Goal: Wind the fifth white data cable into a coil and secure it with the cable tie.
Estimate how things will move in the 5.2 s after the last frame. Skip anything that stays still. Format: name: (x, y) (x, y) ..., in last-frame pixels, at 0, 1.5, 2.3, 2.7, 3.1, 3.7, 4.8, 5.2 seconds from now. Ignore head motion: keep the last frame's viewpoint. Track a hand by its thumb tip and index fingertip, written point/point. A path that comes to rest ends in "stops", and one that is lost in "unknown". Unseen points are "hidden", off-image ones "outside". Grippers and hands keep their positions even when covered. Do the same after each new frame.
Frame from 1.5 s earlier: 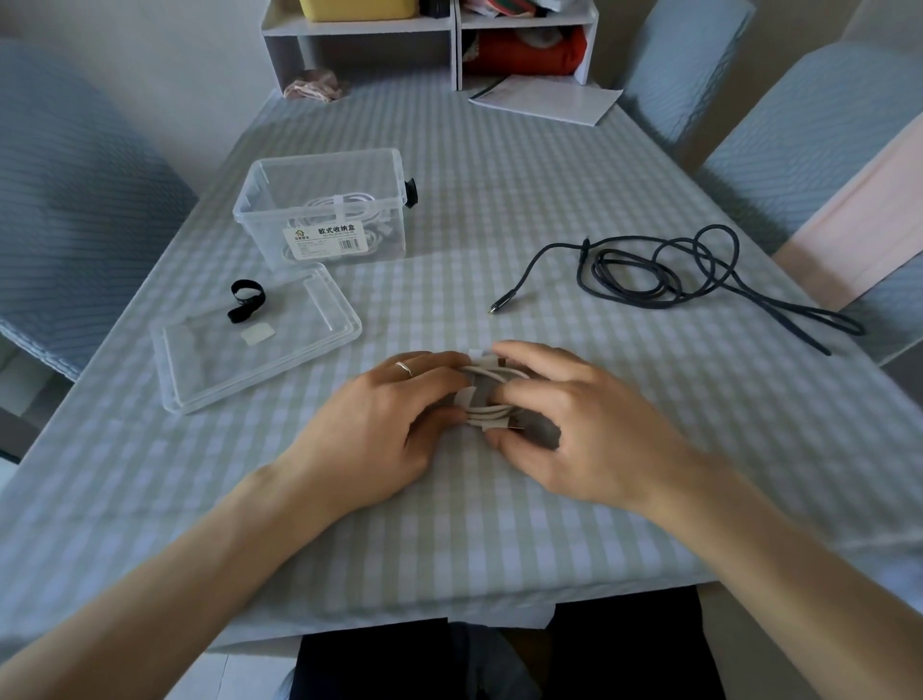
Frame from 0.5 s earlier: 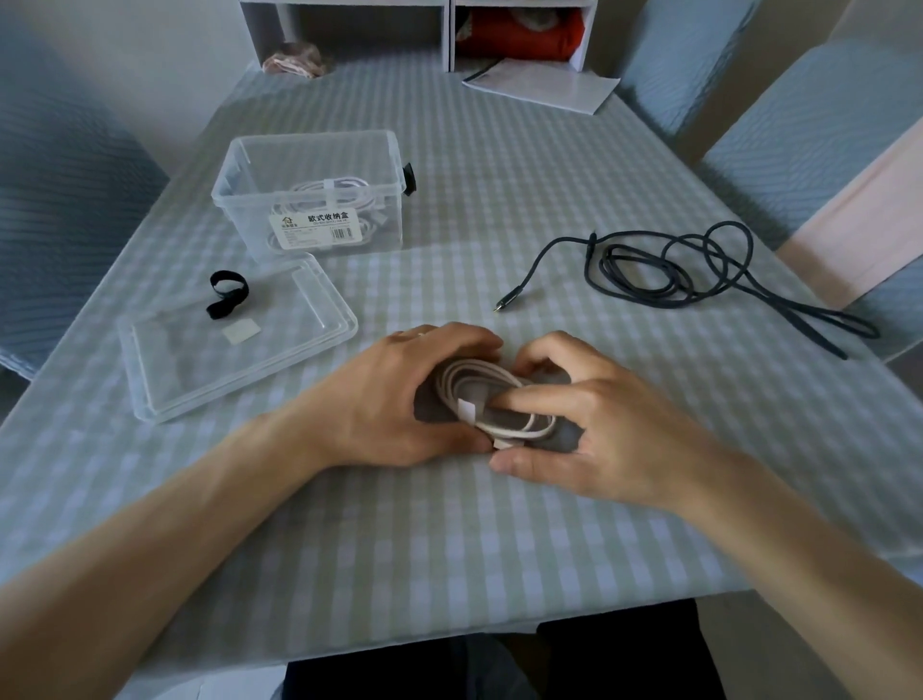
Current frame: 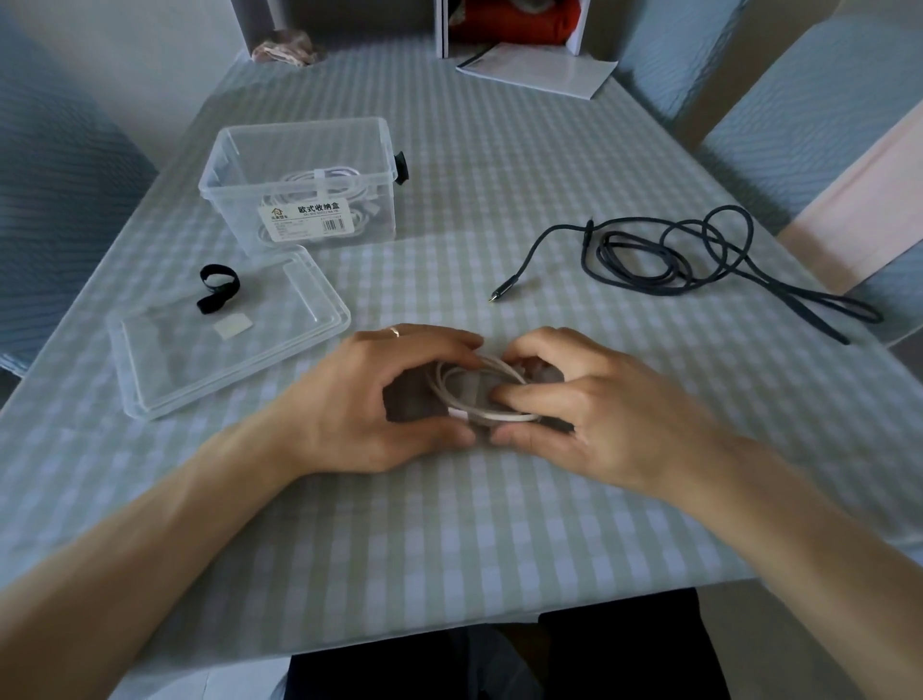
white data cable: (483, 390) (491, 358) (457, 260) (459, 256) (464, 262) (465, 270) (466, 273) (469, 283)
left hand: (471, 419)/(480, 352) (463, 346)/(449, 353) (435, 219)/(410, 218) (436, 216)/(421, 221) (464, 209)/(462, 210) (474, 189)/(451, 206) (467, 212)/(452, 223) (464, 199)/(428, 293)
right hand: (497, 430)/(502, 410) (498, 373)/(527, 378) (468, 253)/(467, 264) (455, 319)/(457, 166) (449, 290)/(465, 217) (457, 291)/(471, 234) (474, 275)/(501, 286) (463, 271)/(471, 267)

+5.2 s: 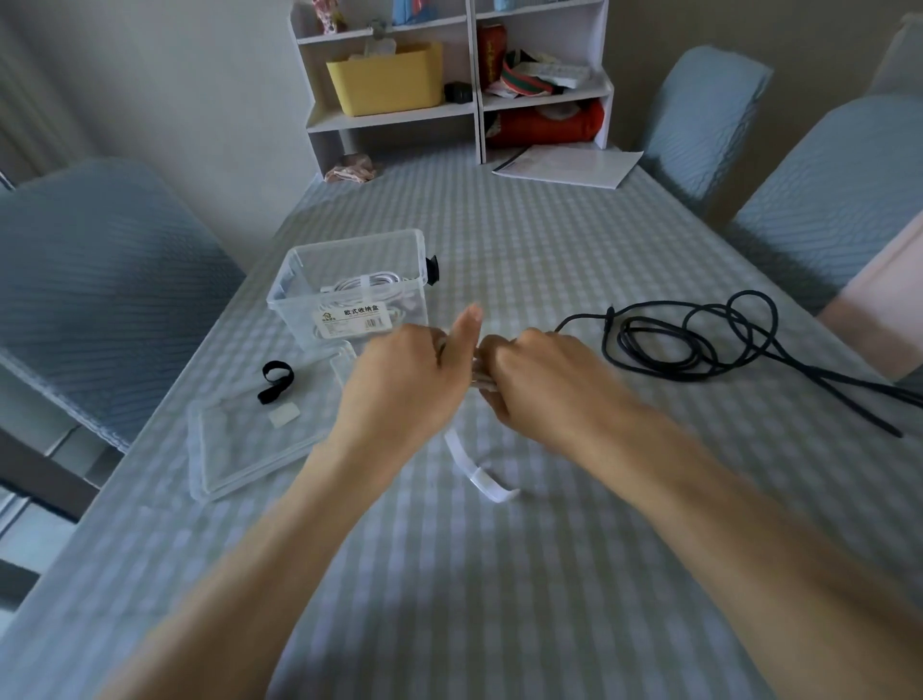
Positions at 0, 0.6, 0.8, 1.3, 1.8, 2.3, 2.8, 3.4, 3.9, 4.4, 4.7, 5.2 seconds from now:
white data cable: (480, 375) (481, 390) (476, 395) (490, 423) (471, 447) (504, 425) (501, 421) (506, 387) (499, 394) (494, 421) (500, 426) (491, 407)
white cable tie: (479, 475) (479, 475) (479, 475) (479, 475) (479, 475) (498, 490) (459, 441) (495, 426) (533, 411) (529, 433) (518, 427) (488, 406)
left hand: (471, 304)/(441, 386) (481, 376)/(459, 380) (474, 372)/(429, 407) (478, 428)/(481, 410) (465, 478)/(474, 442) (476, 454)/(454, 465) (475, 400)/(480, 395) (485, 424)/(502, 384) (512, 424)/(515, 394) (523, 453)/(513, 410) (510, 447)/(506, 413) (498, 427)/(481, 395)
right hand: (475, 364)/(485, 358) (502, 387)/(528, 403) (486, 387)/(510, 403) (492, 421)/(529, 436) (482, 463)/(502, 452) (512, 436)/(540, 436) (522, 431)/(532, 433) (494, 411)/(537, 438) (488, 423)/(507, 458) (508, 449)/(524, 458) (494, 475)/(506, 434) (494, 419)/(496, 413)

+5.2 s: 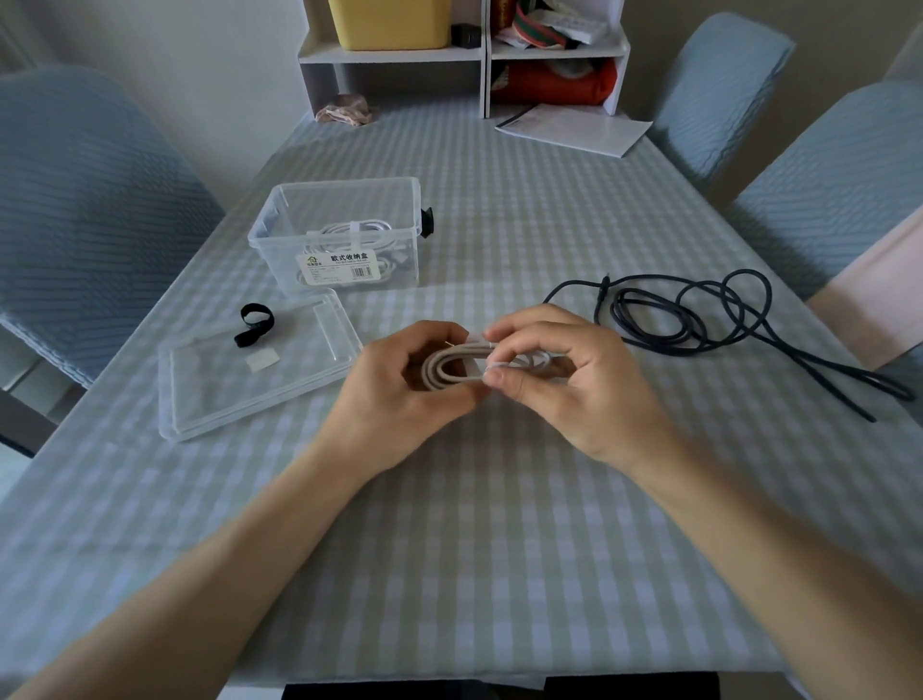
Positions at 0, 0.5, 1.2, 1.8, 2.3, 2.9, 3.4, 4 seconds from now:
white data cable: (483, 365) (466, 408) (487, 401) (480, 402) (482, 400) (490, 393) stops
white cable tie: (480, 364) (479, 411) stops
left hand: (488, 386)/(474, 352) (466, 376)/(482, 378) (471, 354)/(491, 359) (467, 367)/(485, 365) (452, 400)/(486, 383) (452, 403)/(474, 388) stops
right hand: (486, 376)/(488, 371) (473, 401)/(473, 393) (469, 377)/(481, 381) (465, 386)/(485, 373) (469, 391)/(488, 377) (483, 401)/(486, 384) stops

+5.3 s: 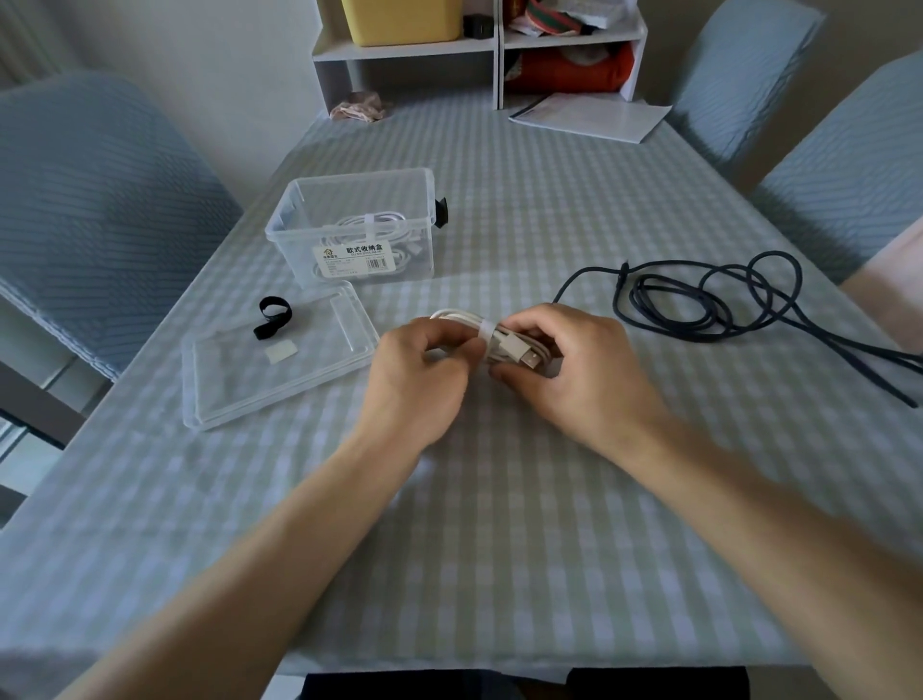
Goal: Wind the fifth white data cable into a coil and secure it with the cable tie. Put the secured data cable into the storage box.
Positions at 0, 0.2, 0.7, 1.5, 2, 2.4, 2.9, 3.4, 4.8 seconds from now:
white data cable: (493, 339) (485, 334) (492, 333) (496, 331) (494, 340) (496, 344) (503, 358) (469, 322) (345, 230)
white cable tie: (486, 335) (481, 328) (486, 325) (488, 325) (494, 338) (491, 343) (494, 356) (483, 320) hidden
left hand: (476, 336)/(492, 340) (469, 336)/(487, 345) (486, 320)/(498, 339) (482, 333)/(493, 333) (457, 323)/(473, 322) (455, 300)/(488, 338) (472, 297)/(451, 349) (435, 296)/(455, 311) (349, 180)/(357, 181)
right hand: (491, 367)/(499, 335) (483, 362)/(490, 329) (485, 361)/(494, 328) (493, 353)/(502, 328) (525, 329)/(513, 320) (520, 301)/(520, 339) (512, 299)/(525, 364) (517, 273)/(507, 329) (466, 201)/(465, 218)

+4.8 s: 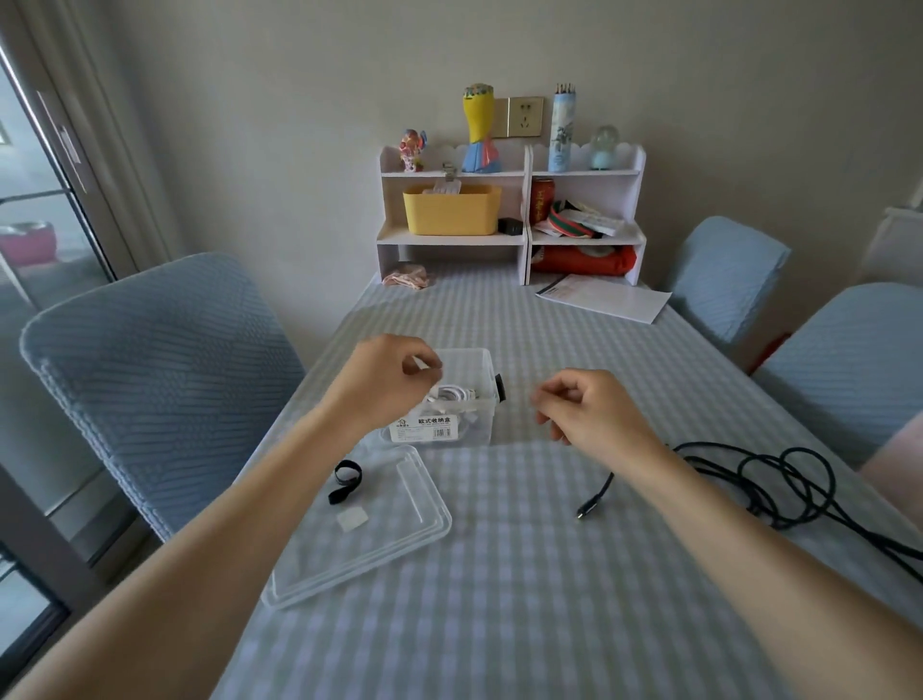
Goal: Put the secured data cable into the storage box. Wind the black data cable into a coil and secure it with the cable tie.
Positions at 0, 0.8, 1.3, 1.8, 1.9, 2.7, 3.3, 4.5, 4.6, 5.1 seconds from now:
black data cable: (764, 486) (764, 486) (768, 503) (782, 510) (787, 511) (762, 554) (851, 672) outside outside outside
left hand: (434, 370)/(439, 370) (630, 487)/(620, 497) (663, 511)/(688, 502) (651, 511)/(663, 519) (624, 501)/(635, 520) (467, 508)/(478, 515) (589, 479)/(576, 530) (600, 590)/(607, 630) (606, 674)/outside outside
right hand: (534, 394)/(533, 409) (801, 567)/(797, 577) (803, 579)/(789, 548) (735, 549)/(714, 522) (735, 540)/(718, 524) (656, 540)/(688, 588) (760, 573)/(789, 628) (711, 652)/(735, 691) outside outside

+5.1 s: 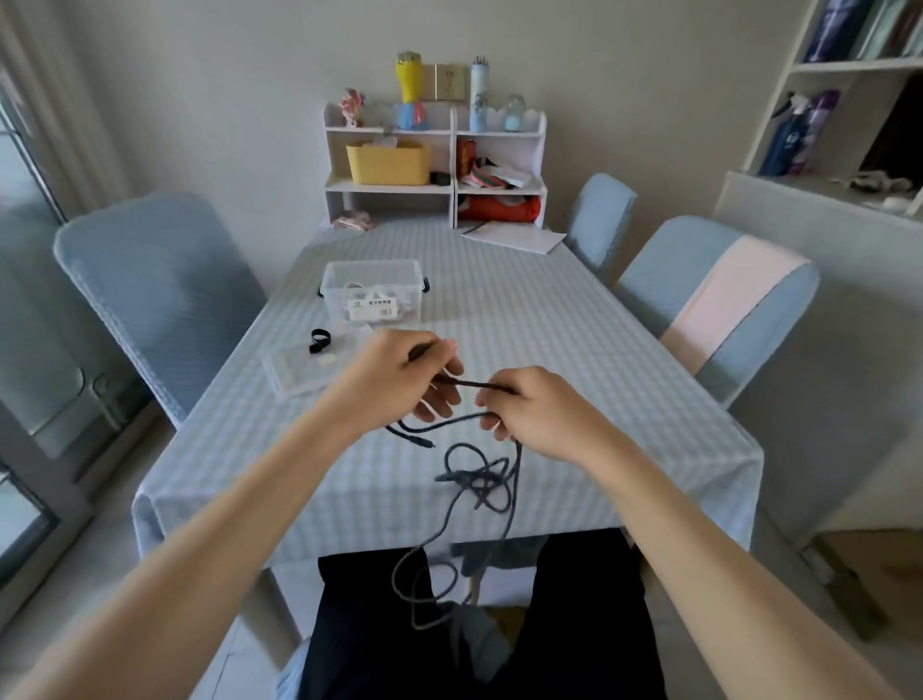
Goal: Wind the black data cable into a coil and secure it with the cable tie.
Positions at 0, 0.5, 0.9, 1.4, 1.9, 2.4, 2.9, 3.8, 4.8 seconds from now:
black data cable: (473, 469) (463, 513) (480, 501) (492, 362) (512, 357) (507, 358) (510, 354) (494, 346) (489, 352)
left hand: (449, 341)/(458, 374) (473, 341)/(489, 367) (468, 328)/(468, 365) (451, 290)/(454, 305) (442, 309)/(449, 321) (419, 299)/(425, 300) (445, 307)/(459, 297) (406, 281)/(413, 289) (389, 284)/(398, 297)
right hand: (484, 390)/(479, 414) (502, 388)/(507, 405) (481, 372)/(483, 387) (476, 306)/(467, 315) (486, 293)/(480, 300) (466, 300)/(468, 320) (486, 294)/(475, 307) (443, 317)/(444, 317) (459, 322)/(451, 330)

